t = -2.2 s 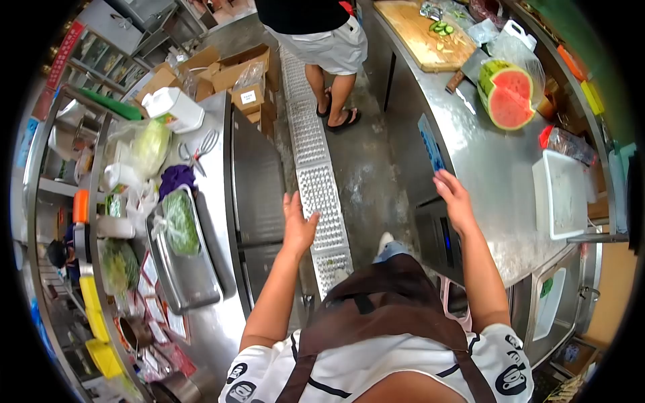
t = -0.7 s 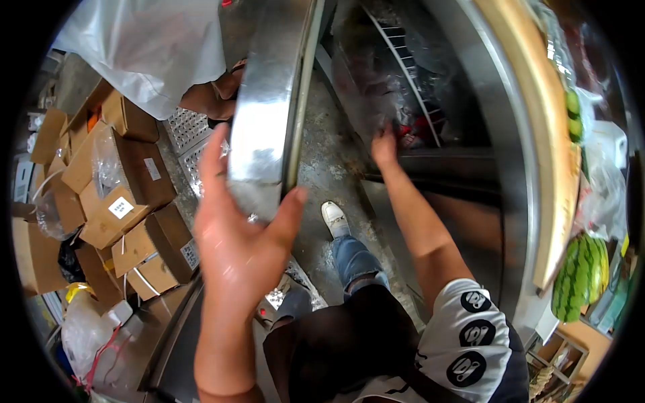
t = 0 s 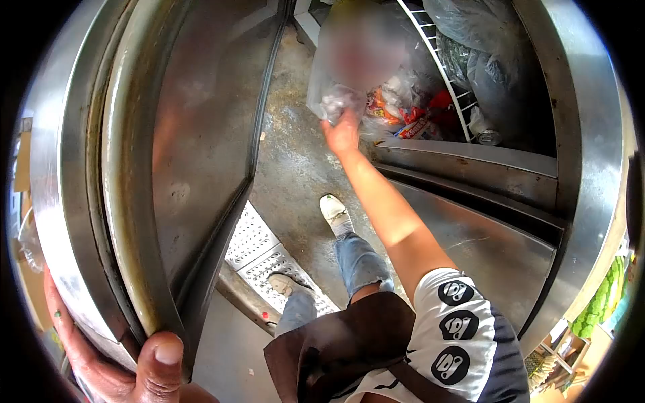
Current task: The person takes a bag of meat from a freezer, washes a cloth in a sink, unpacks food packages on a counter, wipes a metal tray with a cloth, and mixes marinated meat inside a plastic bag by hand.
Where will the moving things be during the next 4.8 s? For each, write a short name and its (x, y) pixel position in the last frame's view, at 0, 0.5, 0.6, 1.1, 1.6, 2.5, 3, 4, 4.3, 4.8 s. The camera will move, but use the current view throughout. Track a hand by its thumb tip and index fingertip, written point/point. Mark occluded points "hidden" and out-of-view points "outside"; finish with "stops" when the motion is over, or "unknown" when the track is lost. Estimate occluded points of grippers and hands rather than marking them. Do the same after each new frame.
stainless steel freezer door: (181, 151) (179, 143) (170, 146) (137, 137) (132, 143) (600, 162) (576, 81) hidden hidden hidden
knotted orange bag of meat: (388, 106) (388, 106) (388, 106) (382, 91) (387, 89) (443, 274) (549, 392) (544, 335) stops
left hand: (166, 335)/(59, 246) (154, 339)/(68, 246) (159, 344)/(67, 249) (123, 331)/(53, 260) (108, 325)/(53, 277) (370, 338)/(188, 266) (604, 161)/(531, 143) outside (551, 389)/(553, 379) (553, 327)/(548, 325)
right hand: (323, 122)/(344, 108) (436, 108)/(443, 101) (443, 105)/(443, 95) (366, 101)/(386, 86) (366, 100)/(387, 97) (453, 282)/(449, 254) unknown

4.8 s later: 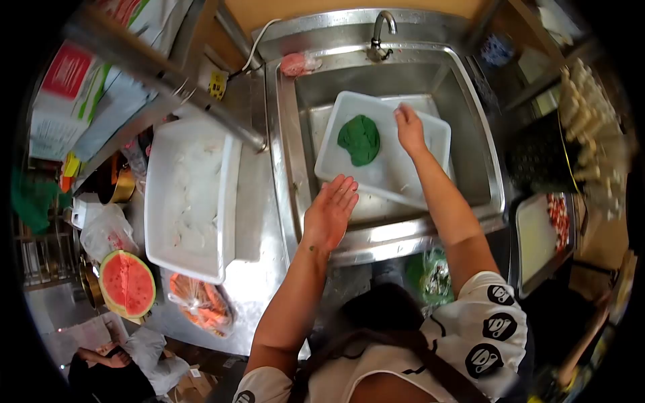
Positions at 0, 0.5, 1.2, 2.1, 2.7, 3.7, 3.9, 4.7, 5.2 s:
green cloth: (359, 139) (359, 139) (359, 139) (374, 138) (377, 152) (393, 133) (393, 151) (409, 129) (393, 155)
left hand: (324, 181)/(344, 177) (377, 81)/(388, 81) (402, 102)/(408, 106) (348, 116)/(359, 107) (360, 125)/(373, 127) (410, 156)/(400, 155) (404, 156)/(388, 157) (427, 148)/(417, 151) (399, 180)/(381, 163)
right hand: (392, 116)/(397, 106) (398, 92)/(391, 89) (391, 88)/(398, 71) (381, 120)/(361, 127) (368, 119)/(367, 104) (381, 132)/(378, 125) (378, 140)/(382, 134) (388, 111)/(382, 110) (379, 142)/(374, 152)

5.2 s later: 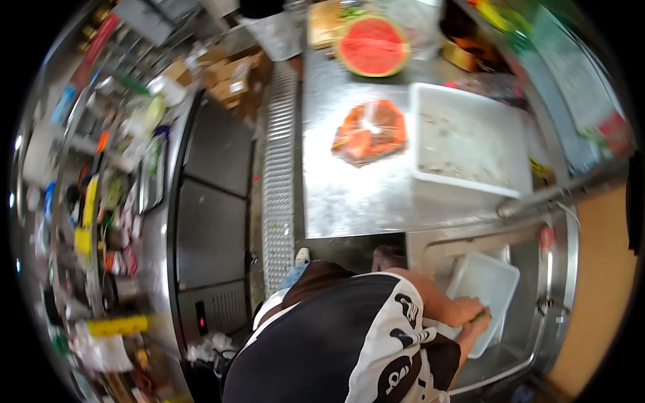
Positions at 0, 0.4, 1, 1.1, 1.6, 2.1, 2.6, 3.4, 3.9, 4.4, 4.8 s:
green cloth: (478, 316) (439, 281) (149, 217) (152, 220) (117, 262) (131, 254) (131, 254) hidden hidden hidden hidden
white plastic wrapper: hidden hidden (99, 132) (99, 132) (99, 132) (99, 132) (99, 132) (279, 196) (341, 347) (337, 343) (337, 343)
left hand: (462, 322)/(475, 308) (426, 260)/(429, 267) (153, 206)/(160, 203) (161, 207)/(168, 201) (114, 265)/(120, 263) (141, 231)/(134, 226) (173, 185)/(170, 173) (240, 193)/(249, 190) (274, 248)/(280, 243) (285, 197)/(286, 178) (302, 198)/(314, 185)
right hand: (486, 305)/(479, 301) (463, 282)/(466, 262) (160, 196)/(166, 188) (151, 213)/(154, 198) (136, 219)/(138, 218) (168, 231)/(178, 231) (272, 200)/(288, 196) (288, 206)/(311, 200) (326, 337)/(336, 343) (299, 317)/(301, 315) outside

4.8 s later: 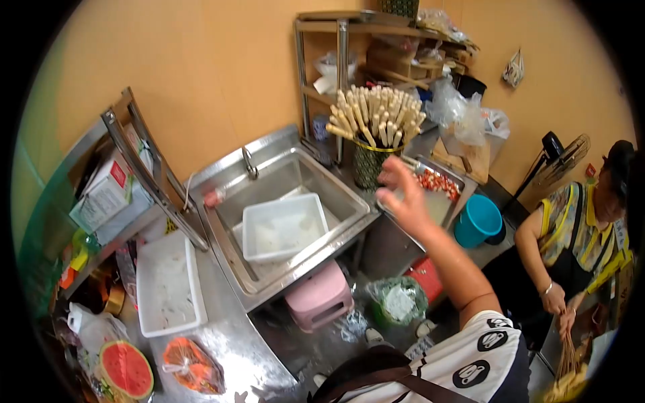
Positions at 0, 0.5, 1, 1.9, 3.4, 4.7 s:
knotted orange bag of meat: (192, 366) (192, 366) (192, 366) (192, 366) (192, 366) (211, 376)
bunch of wooden-handled skewers: hidden hidden (403, 103) hidden (230, 327) (226, 325)
single wooden-handled skewer: (341, 132) (341, 132) (316, 114) (311, 199) hidden hidden
left hand: (261, 398)/(246, 394) (293, 309)/(279, 300) (305, 267)/(293, 257) (311, 198)/(334, 193) (178, 330)/(177, 333) (228, 385)/(217, 386)
right hand: (380, 190)/(386, 167) (398, 142)/(413, 123) (387, 96)/(396, 87) (398, 47)/(405, 38) (228, 338)/(222, 342) (206, 386)/(201, 384)

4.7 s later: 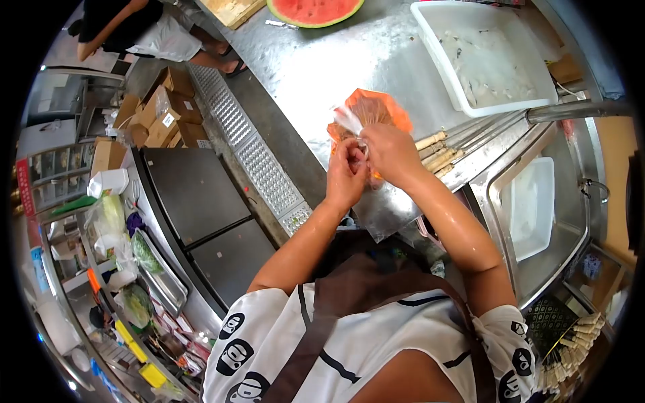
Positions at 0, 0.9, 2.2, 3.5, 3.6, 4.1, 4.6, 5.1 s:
knotted orange bag of meat: (370, 126) (368, 140) stops
red and black food package: hidden outside (255, 153) (268, 294) (267, 293) (255, 306) (249, 296) (258, 289)
left hand: (366, 162)/(358, 143) (307, 162)/(301, 147) (259, 130)/(258, 110) (240, 293)/(248, 287) (242, 300)/(247, 289) (240, 309)/(235, 301) (232, 302)/(227, 297) (246, 295)/(240, 286)
right hand: (363, 142)/(364, 132) outside (325, 254)/(313, 239) (354, 294)/(356, 292) (359, 295)/(361, 293) (347, 309)/(343, 307) (344, 322)/(334, 312) (337, 332)/(330, 324)

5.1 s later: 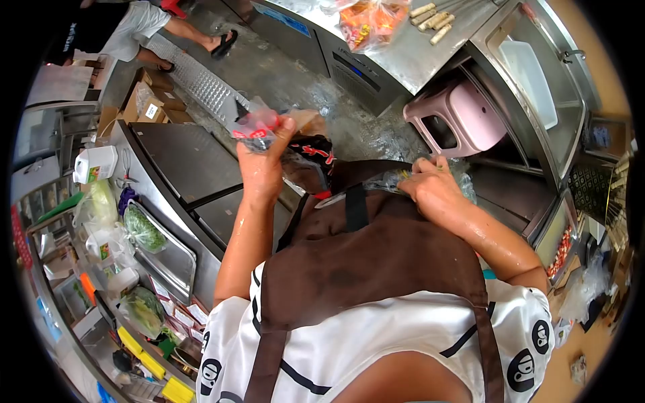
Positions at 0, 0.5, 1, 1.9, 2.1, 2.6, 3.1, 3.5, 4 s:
red and black food package: (297, 151) (324, 113) (298, 59) outside outside stops
thin yellow rubber band: (405, 175) (375, 95) (354, 118) hidden hidden hidden hidden outside hidden
left hand: (290, 123)/(278, 118) (354, 110)/(349, 93) (325, 79)/(325, 55) outside outside outside outside (243, 5)/(240, 4) outside
right hand: (417, 192)/(404, 184) (376, 98)/(367, 86) (336, 115)/(322, 133) outside outside outside outside outside outside

